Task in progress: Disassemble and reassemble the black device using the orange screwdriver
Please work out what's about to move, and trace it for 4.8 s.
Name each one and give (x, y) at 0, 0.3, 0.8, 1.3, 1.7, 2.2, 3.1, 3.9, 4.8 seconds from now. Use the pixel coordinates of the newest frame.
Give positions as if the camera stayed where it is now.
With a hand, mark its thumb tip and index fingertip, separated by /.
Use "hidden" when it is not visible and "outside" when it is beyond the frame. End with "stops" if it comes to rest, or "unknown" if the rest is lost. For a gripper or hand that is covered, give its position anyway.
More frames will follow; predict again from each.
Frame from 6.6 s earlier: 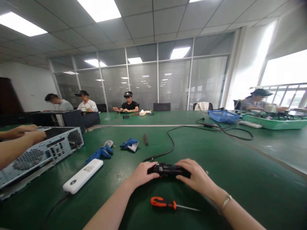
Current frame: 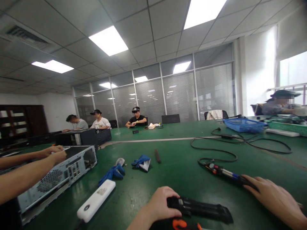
orange-handled screwdriver: (193, 227) (193, 227) (193, 227) (193, 227) (193, 227) (193, 227) (193, 227) (193, 227) (189, 171)
black corded electric driver body: (224, 183) (206, 184) (193, 191) (193, 189) (191, 190) (191, 191) (191, 190) (190, 192) (199, 195)
black plastic housing cover: (199, 209) (198, 210) (196, 210) (192, 202) (187, 185) (187, 186) (187, 186) (187, 188) (188, 191)
left hand: (182, 221)/(181, 201) (182, 221)/(181, 200) (183, 225)/(181, 202) (178, 213)/(180, 195) (174, 190)/(175, 179) (175, 194)/(176, 181) (175, 193)/(176, 180) (177, 198)/(177, 182) (180, 202)/(178, 186)

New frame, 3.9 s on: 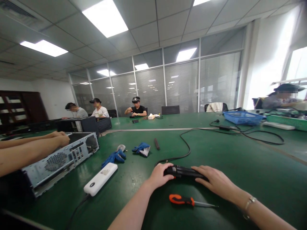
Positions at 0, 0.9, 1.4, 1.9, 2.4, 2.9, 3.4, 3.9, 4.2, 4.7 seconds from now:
orange-handled screwdriver: (189, 201) (188, 155) (180, 166) (179, 170) (183, 169) (183, 167) (183, 168) (182, 170) stops
black corded electric driver body: (186, 174) (194, 176) (195, 178) stops
right hand: (197, 177)/(191, 168) (185, 163)/(187, 144) (183, 172)/(177, 158) (182, 175)/(176, 161) (183, 173)/(179, 161) (185, 174)/(181, 160) (185, 174)/(181, 160) stops

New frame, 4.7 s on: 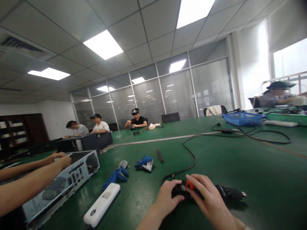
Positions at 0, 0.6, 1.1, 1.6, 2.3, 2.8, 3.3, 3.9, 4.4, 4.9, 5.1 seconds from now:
orange-handled screwdriver: (190, 185) (190, 184) (190, 185) (191, 177) (186, 179) (180, 182) (175, 185) hidden hidden (178, 184) (178, 184)
black corded electric driver body: (206, 192) (207, 192) (206, 191) (205, 191) (214, 195) (213, 195) stops
black plastic housing cover: (194, 190) (194, 190) (194, 189) (193, 188) (200, 192) (207, 192) stops
left hand: (184, 201)/(182, 182) (184, 201)/(182, 182) (184, 200)/(182, 182) (185, 200)/(182, 181) (194, 206)/(188, 180) (185, 196)/(190, 189) (186, 197)/(190, 194) (186, 197)/(191, 189) (185, 194)/(192, 190) stops
right hand: (191, 190)/(185, 176) (192, 190)/(186, 174) (192, 190)/(186, 176) (192, 184)/(188, 168) (190, 186)/(186, 171) (178, 187)/(165, 175) (180, 189)/(171, 175) (184, 191)/(170, 177) stops

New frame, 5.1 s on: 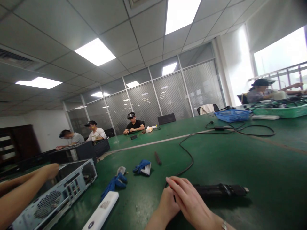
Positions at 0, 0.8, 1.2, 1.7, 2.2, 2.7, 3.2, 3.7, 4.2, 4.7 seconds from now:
orange-handled screwdriver: (174, 187) (173, 187) (173, 188) (194, 166) (187, 170) stops
black plastic housing cover: (202, 189) (202, 190) (202, 190) (196, 189) (194, 192) stops
right hand: (179, 193)/(166, 180) (179, 194)/(166, 180) (182, 192)/(168, 180) (193, 166)/(194, 152) (186, 171)/(184, 158) (187, 171)/(182, 157) (189, 171)/(185, 157) stops

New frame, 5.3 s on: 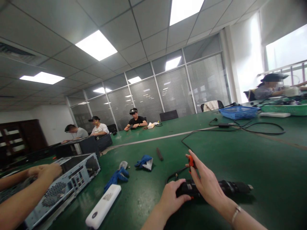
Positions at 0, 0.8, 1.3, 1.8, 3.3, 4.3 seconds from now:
orange-handled screwdriver: (191, 164) (191, 163) (191, 165) (191, 163) (192, 161) (215, 223)
black plastic housing cover: (195, 187) (195, 186) (197, 186) (196, 187) (197, 185) (202, 185)
right hand: (191, 167)/(189, 151) (191, 167)/(189, 151) (189, 167)/(187, 153) (190, 166)/(188, 152) (192, 165)/(191, 149) (219, 195)/(208, 178)

